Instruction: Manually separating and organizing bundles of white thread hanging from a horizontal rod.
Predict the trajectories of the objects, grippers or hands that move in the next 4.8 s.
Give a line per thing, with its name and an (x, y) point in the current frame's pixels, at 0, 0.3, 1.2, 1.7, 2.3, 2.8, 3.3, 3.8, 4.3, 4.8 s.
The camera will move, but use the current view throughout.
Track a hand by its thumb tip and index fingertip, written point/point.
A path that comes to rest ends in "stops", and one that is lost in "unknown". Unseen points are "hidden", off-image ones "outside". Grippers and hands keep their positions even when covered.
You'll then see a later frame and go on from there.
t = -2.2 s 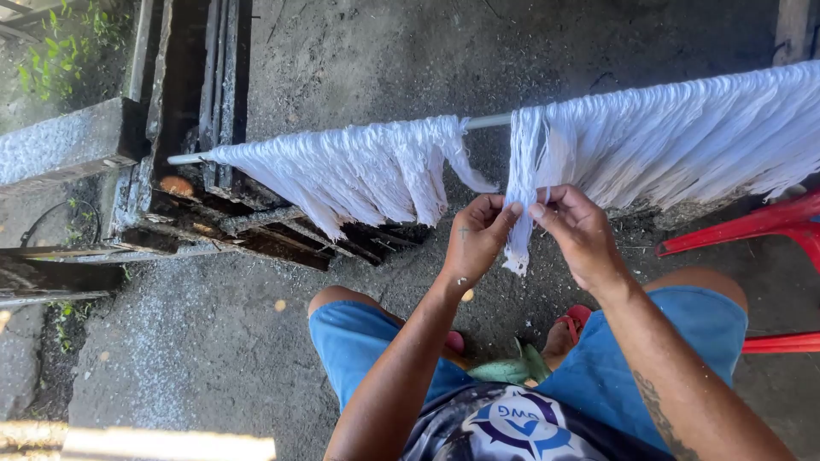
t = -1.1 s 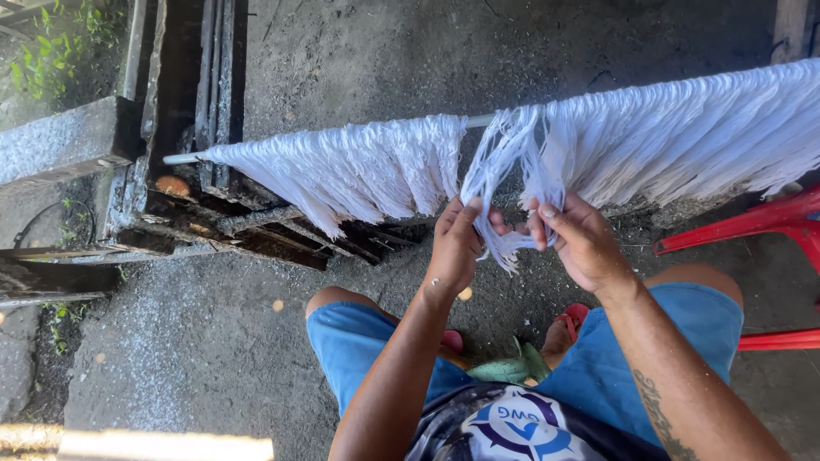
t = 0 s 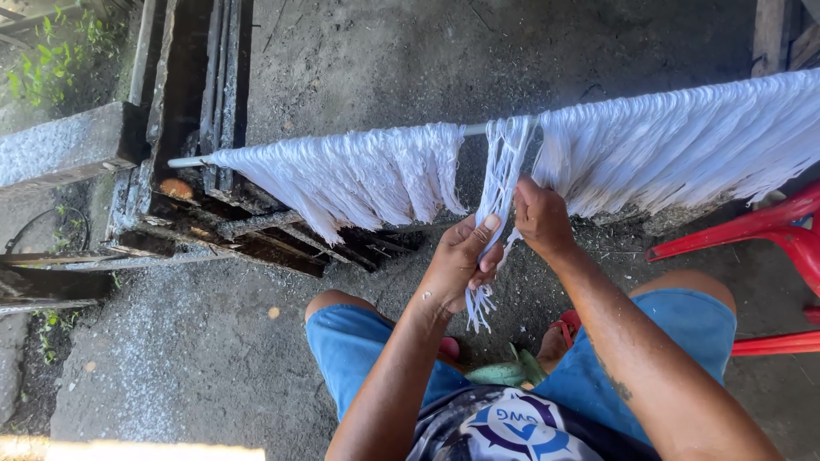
left hand: (494, 214)/(500, 232) (501, 228)/(502, 239) (516, 239)/(508, 237) (504, 243)/(497, 245) (498, 251)/(493, 254) (511, 245)/(505, 251) (467, 233)/(474, 236) (511, 238)/(502, 244) (500, 244)/(492, 248) (496, 270)/(495, 274)
right hand: (520, 189)/(516, 189) (520, 197)/(522, 215) (519, 250)/(521, 250) (535, 234)/(535, 237) (534, 231)/(534, 240) (499, 228)/(503, 231) (530, 223)/(532, 230) (502, 246)/(506, 246) (512, 237)/(509, 232) (523, 212)/(533, 220)

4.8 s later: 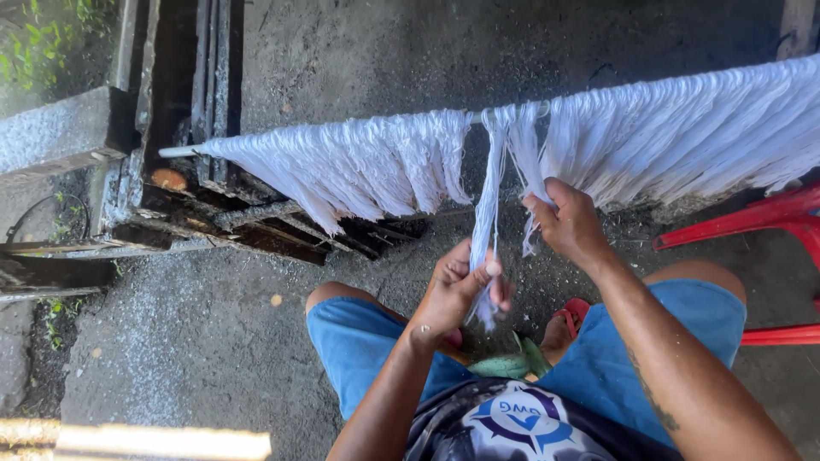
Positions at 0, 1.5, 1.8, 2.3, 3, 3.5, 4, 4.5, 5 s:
small bundle of white thread: (504, 195) (510, 186) (509, 183) (509, 185) (505, 182) (523, 184) (513, 184) stops
left hand: (501, 265)/(500, 269) (496, 245)/(491, 249) (500, 256)/(495, 259) (476, 252)/(475, 256) (492, 270)/(499, 277) (462, 255)/(468, 259) (483, 263)/(479, 267) (485, 273)/(488, 286) (500, 287)/(507, 310)
right hand: (529, 201)/(540, 209) (535, 225)/(522, 228) (508, 239)/(498, 229) (527, 223)/(525, 220) (494, 241)/(497, 247) (522, 234)/(519, 235) (491, 245)/(490, 246) (496, 243)/(489, 244) (504, 236)/(497, 253)

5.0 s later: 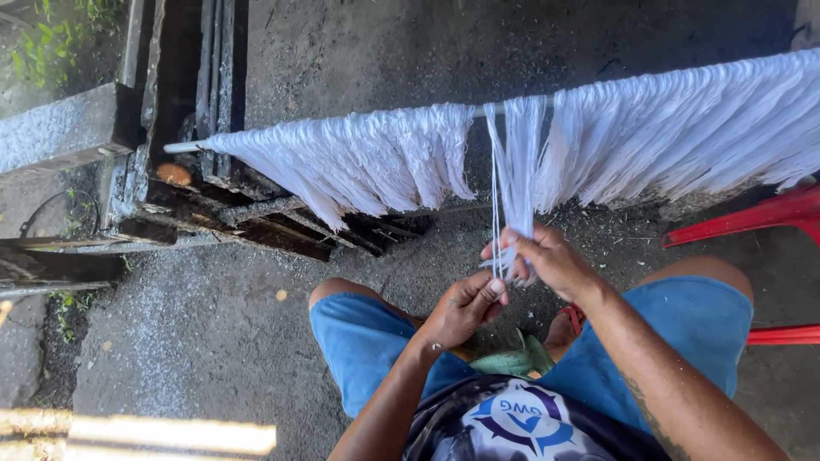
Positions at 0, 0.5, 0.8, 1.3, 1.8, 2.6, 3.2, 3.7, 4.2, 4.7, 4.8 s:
small bundle of white thread: (516, 183) (517, 183) (514, 182) (491, 184) (514, 178) (505, 179) (504, 172) (503, 170) (506, 174) (514, 169) (515, 171)
left hand: (500, 282)/(507, 305) (537, 197)/(527, 195) (549, 216)/(533, 215) (499, 217)/(493, 223) (544, 210)/(538, 211) (533, 227)/(521, 235) (468, 196)/(471, 190) (489, 213)/(486, 217) (489, 219)/(484, 219) (473, 212)/(473, 216) (474, 218)/(476, 212)
right hand: (505, 231)/(498, 249) (508, 265)/(503, 258) (537, 204)/(527, 193) (590, 186)/(583, 190) (517, 279)/(515, 285) (533, 202)/(530, 198) (534, 193)/(513, 189) (495, 199)/(497, 201) (500, 205)/(498, 205) (529, 191)/(520, 191) (528, 189)/(514, 190)

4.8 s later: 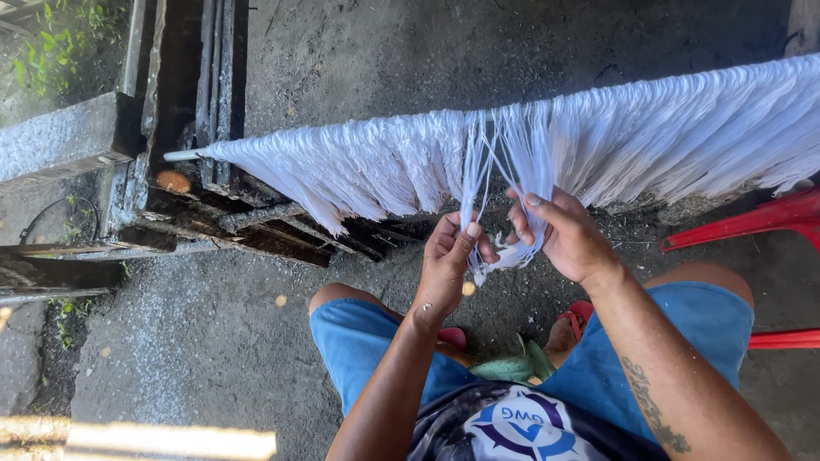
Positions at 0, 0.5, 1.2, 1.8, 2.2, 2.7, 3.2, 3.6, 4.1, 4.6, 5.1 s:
small bundle of white thread: (515, 179) (510, 179) (520, 183) (522, 185) (533, 182) (601, 174) (453, 161) (507, 153) (511, 168) (526, 192) (539, 202)
left hand: (475, 226)/(477, 220) (464, 215)/(469, 217) (467, 230)/(471, 229) (484, 248)/(497, 253) (482, 270)/(499, 285) (487, 282)/(489, 280) (441, 131)/(450, 108) (458, 136)/(439, 115) (448, 143)/(439, 118) (501, 216)/(502, 193) (492, 203)/(490, 201)
right hand: (528, 197)/(515, 198) (498, 211)/(504, 212) (521, 201)/(507, 210) (501, 237)/(504, 235) (531, 212)/(527, 218) (621, 230)/(616, 245) (462, 142)/(462, 122) (521, 128)/(520, 122) (506, 163)/(493, 167) (514, 236)/(503, 235) (539, 251)/(522, 263)

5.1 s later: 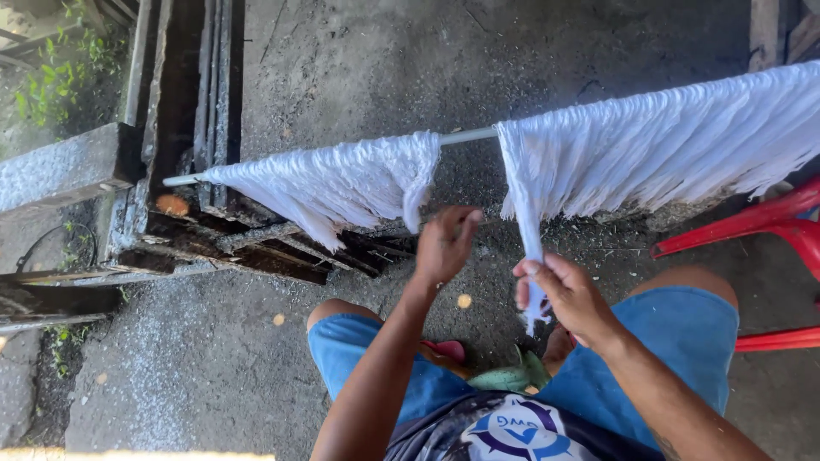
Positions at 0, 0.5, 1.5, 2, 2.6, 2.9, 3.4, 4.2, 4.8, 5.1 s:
small bundle of white thread: (527, 215) (516, 204) (511, 216) (511, 208) (511, 211) (506, 211) (510, 205) (503, 214) (499, 213) (495, 208)
left hand: (482, 218)/(481, 215) (500, 218)/(500, 224) (530, 256)/(521, 258) (495, 245)/(494, 260) (530, 242)/(522, 239) (527, 242)/(524, 242) (513, 255)/(507, 256) (509, 277)/(506, 277) (503, 276)/(504, 286) (504, 251)/(503, 253)
right hand: (528, 262)/(513, 274) (519, 208)/(520, 206) (518, 242)/(517, 241) (547, 227)/(546, 233) (514, 289)/(510, 290) (544, 273)/(539, 260) (545, 239)/(545, 238) (533, 261)/(531, 253) (521, 244)/(515, 238) (513, 247)/(511, 248)

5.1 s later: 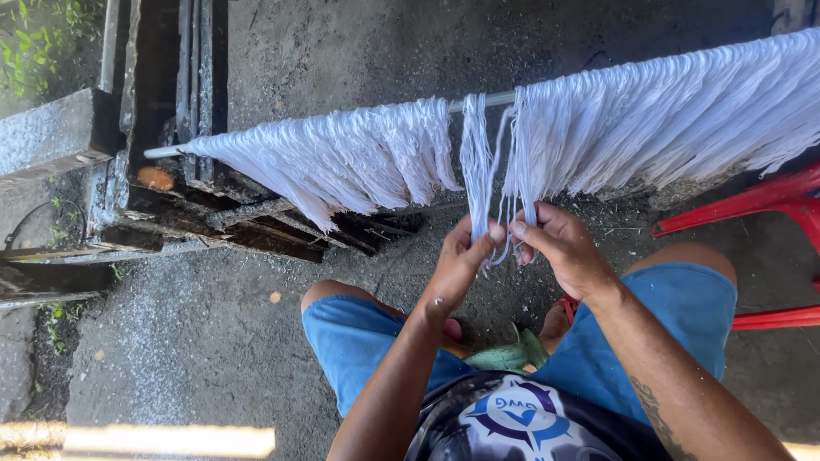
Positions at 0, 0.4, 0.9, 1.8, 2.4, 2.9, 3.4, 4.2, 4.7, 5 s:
small bundle of white thread: (496, 183) (498, 185) (495, 185) (494, 174) (497, 178) (485, 176) (487, 182) (501, 176) (474, 188) (481, 182)
left hand: (505, 229)/(504, 231) (499, 232)/(501, 229) (507, 247)/(507, 252) (505, 227)/(494, 237) (479, 192)/(483, 195) (501, 254)/(491, 255) (449, 224)/(455, 233) (495, 202)/(492, 206) (476, 229)/(478, 238) (501, 259)/(492, 260)
right hand: (515, 225)/(512, 225) (524, 230)/(522, 228) (540, 206)/(534, 213) (497, 206)/(501, 204) (540, 202)/(531, 202) (482, 215)/(476, 221) (511, 214)/(503, 219) (513, 230)/(509, 229) (526, 201)/(525, 198) (473, 226)/(473, 224)

